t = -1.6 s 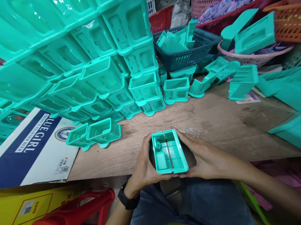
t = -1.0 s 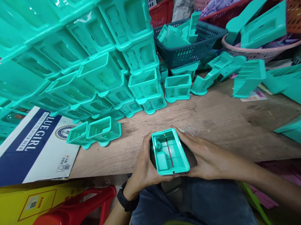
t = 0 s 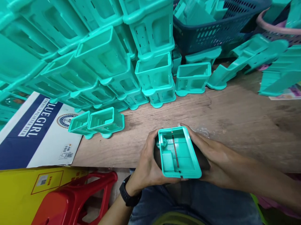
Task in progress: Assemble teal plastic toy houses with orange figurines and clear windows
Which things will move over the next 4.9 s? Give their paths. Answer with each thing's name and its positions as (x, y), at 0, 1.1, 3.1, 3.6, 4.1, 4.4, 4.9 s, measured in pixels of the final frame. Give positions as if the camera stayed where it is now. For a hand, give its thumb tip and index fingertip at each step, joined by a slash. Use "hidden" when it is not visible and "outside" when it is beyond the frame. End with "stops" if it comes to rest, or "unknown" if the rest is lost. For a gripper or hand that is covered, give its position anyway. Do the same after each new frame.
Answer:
teal plastic toy house body: (179, 153) (172, 159) (172, 159) (170, 154) (167, 152) stops
left hand: (189, 180)/(164, 130) (194, 204)/(157, 131) (191, 192)/(159, 135) (176, 182)/(156, 140) (174, 172)/(157, 144) stops
right hand: (186, 169)/(181, 124) (185, 173)/(185, 132) unknown

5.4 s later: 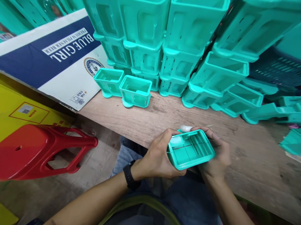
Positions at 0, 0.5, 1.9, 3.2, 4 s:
teal plastic toy house body: (190, 149) (191, 150) (186, 152) (193, 156) (198, 173)
left hand: (186, 167)/(182, 138) (188, 170)/(183, 135) (177, 167)/(178, 133) (196, 174)/(195, 143) (191, 199)/(173, 149)
right hand: (208, 131)/(191, 132) (202, 171)/(192, 158) unknown

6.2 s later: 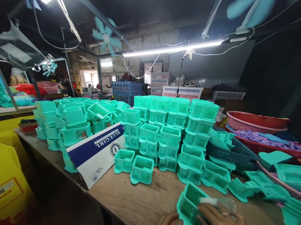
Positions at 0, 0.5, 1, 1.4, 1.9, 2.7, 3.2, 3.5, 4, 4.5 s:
teal plastic toy house body: hidden (155, 121) (149, 120) stops
teal house half with rounded base tab: (240, 190) (240, 190) (240, 190) (240, 190) (245, 199) (194, 221) (195, 213) (186, 223) outside outside

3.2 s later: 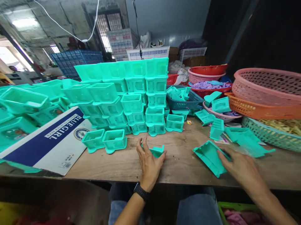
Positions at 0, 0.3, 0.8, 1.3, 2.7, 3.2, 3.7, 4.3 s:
teal house half with rounded base tab: (157, 151) (151, 159) (155, 162) (153, 165) stops
teal house half with plain wall: (212, 157) (197, 159) (165, 161) (167, 162) (165, 163) stops
left hand: (163, 150)/(148, 137) (157, 171)/(146, 143) (165, 179)/(150, 144) (161, 186)/(149, 147) (163, 185)/(150, 149) stops
right hand: (217, 150)/(215, 149) (195, 167)/(196, 151) (168, 184)/(165, 150) (166, 183)/(164, 142) (165, 185)/(163, 142) (167, 181)/(157, 151) (166, 182)/(156, 153) (164, 184)/(159, 157)

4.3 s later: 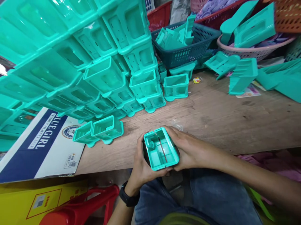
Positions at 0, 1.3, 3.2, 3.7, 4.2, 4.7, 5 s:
teal house half with plain wall: (169, 147) (169, 147) (170, 153) (172, 156) (171, 153) (168, 152) (165, 148)
left hand: (172, 167)/(148, 133) (173, 168)/(149, 133) (170, 170)/(149, 134) (169, 178)/(153, 134) (171, 184)/(154, 131) (172, 182)/(152, 130) (173, 178)/(153, 136)
right hand: (172, 166)/(160, 140) (173, 165)/(156, 137) (169, 166)/(159, 128) (170, 165)/(166, 132) (168, 165)/(164, 132) (164, 168)/(161, 135) (161, 167)/(165, 126)

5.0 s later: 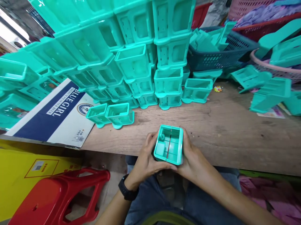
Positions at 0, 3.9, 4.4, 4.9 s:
teal house half with rounded base tab: (162, 143) (176, 148) (171, 144) (174, 141)
teal house half with plain wall: (175, 146) (172, 134) (171, 130) (175, 133)
left hand: (181, 173)/(165, 131) (169, 159)/(166, 133) (182, 150)/(172, 126) (185, 149)/(171, 127)
right hand: (166, 162)/(180, 125) (188, 124)/(173, 117) (172, 128)/(168, 123) (175, 123)/(167, 124)

